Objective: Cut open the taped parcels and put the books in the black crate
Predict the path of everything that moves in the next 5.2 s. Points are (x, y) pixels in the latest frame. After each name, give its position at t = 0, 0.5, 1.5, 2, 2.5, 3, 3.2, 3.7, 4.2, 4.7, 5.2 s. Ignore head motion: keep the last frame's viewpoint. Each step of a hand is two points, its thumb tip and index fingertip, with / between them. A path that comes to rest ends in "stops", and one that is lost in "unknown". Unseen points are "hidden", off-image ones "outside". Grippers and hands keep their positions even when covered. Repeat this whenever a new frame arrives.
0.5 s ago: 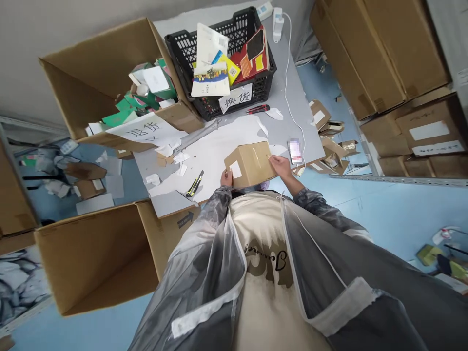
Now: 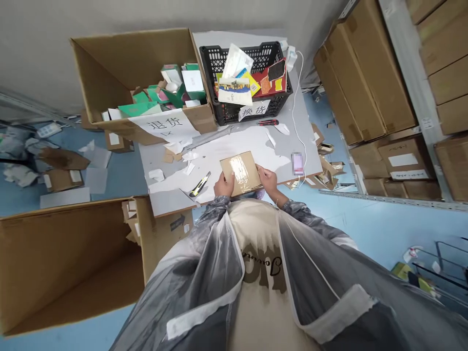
small cardboard parcel: (241, 173) (230, 182) (236, 180) (237, 180) (232, 184) (233, 185) (241, 182) (239, 174) (237, 176) (233, 178) (231, 174)
black and yellow utility knife: (199, 186) (199, 186) (199, 186) (199, 186) (199, 186) (199, 186) (199, 186) (199, 186) (203, 184) (193, 180) (236, 180)
left hand: (233, 174)/(228, 173) (209, 181)/(211, 185) (220, 184)/(217, 178) unknown
right hand: (257, 168)/(252, 166) (247, 176)/(247, 179) unknown

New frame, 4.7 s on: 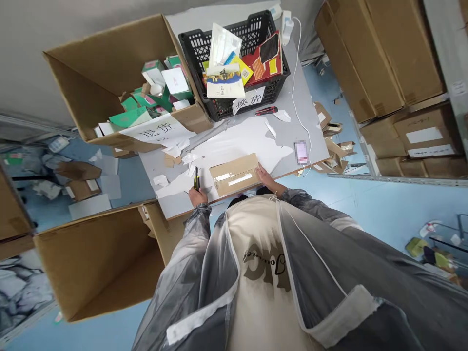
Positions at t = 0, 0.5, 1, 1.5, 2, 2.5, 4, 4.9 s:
small cardboard parcel: (235, 175) (233, 171) (235, 171) (234, 172) (236, 173) (237, 174) (242, 176) (246, 167)
black and yellow utility knife: (197, 180) (239, 177) (237, 176) (235, 178) (211, 189) (204, 194) (218, 203) (219, 189)
left hand: (200, 187)/(197, 186) (236, 182)/(234, 179) (236, 179)/(241, 172) (232, 179)/(238, 173) (207, 193)/(215, 184) (209, 194)/(211, 188) (219, 204)/(219, 197) (218, 192)/(217, 186)
right hand: (254, 166)/(254, 161) (251, 167)/(250, 157) (256, 163)/(251, 157) (251, 162)/(251, 161) (254, 162)/(254, 160) (248, 167)/(249, 152) (231, 156)/(242, 160) (247, 181)/(244, 173)

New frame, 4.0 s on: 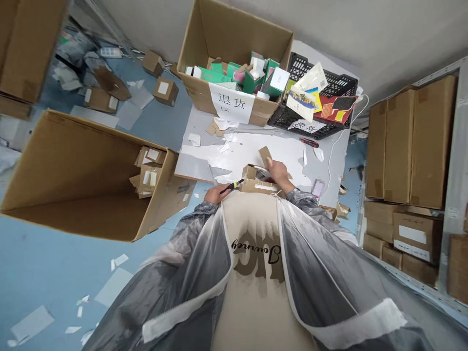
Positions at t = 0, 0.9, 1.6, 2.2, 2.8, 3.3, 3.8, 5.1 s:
small cardboard parcel: (261, 178) (269, 173) (268, 175) (279, 170) (277, 158) (276, 156) (275, 158) (276, 179)
black and yellow utility knife: (232, 187) (241, 176) (238, 180) (240, 175) (247, 163) (247, 161) (249, 155) (248, 182)
left hand: (229, 189)/(230, 184) (235, 179)/(236, 174) (234, 181)/(235, 178) (236, 178)/(237, 173) (245, 165)/(245, 162) (244, 162)/(245, 160) (245, 158)/(245, 155) (244, 185)/(243, 183)
right hand: (265, 157)/(268, 166) (262, 185)/(264, 177) (263, 187)/(265, 180) (278, 167)/(283, 169) (269, 170)/(275, 169) (276, 166)/(280, 167) (273, 161)/(273, 142) (279, 171)/(281, 175)

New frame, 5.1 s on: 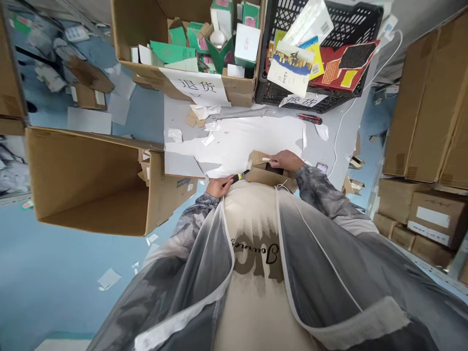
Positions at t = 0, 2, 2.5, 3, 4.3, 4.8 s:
small cardboard parcel: (268, 170) hidden (260, 168) (259, 163) (261, 129) (261, 127)
black and yellow utility knife: (236, 177) (227, 157) stops
red and white book: hidden hidden hidden (260, 163) (259, 136) (263, 135)
translucent white wrapping sheet: hidden hidden hidden (264, 156) (262, 130) (264, 128)
left hand: (233, 180)/(234, 176) (227, 163)/(224, 154) (259, 160)/(243, 147) (237, 148)/(235, 145) (261, 156)/(259, 146) (263, 150)/(265, 139)

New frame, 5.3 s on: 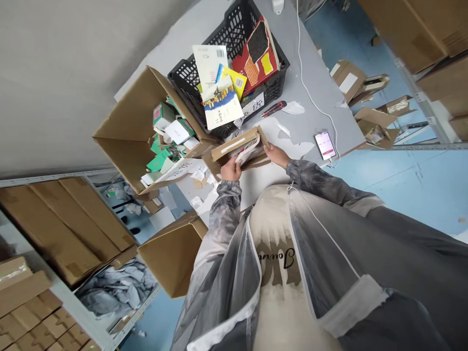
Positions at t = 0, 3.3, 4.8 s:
red and white book: (247, 151) (273, 191) (240, 207)
translucent white wrapping sheet: (248, 149) (298, 111) (290, 144)
left hand: (242, 160)/(239, 158) (277, 203)/(271, 203) (240, 212)/(250, 194)
right hand: (263, 147)/(261, 145) (303, 89)/(315, 74) (251, 224)/(245, 213)

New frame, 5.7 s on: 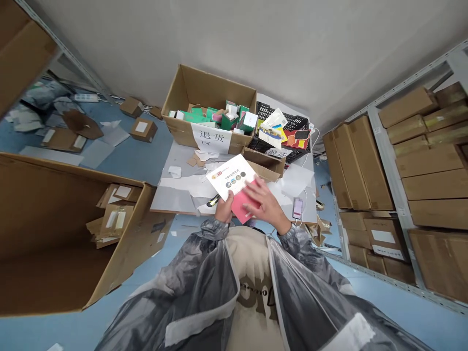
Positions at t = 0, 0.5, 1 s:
red and white book: (238, 187) (232, 202) (253, 185)
right hand: (241, 206)/(240, 189) (239, 197)/(244, 180) (266, 180)/(266, 176)

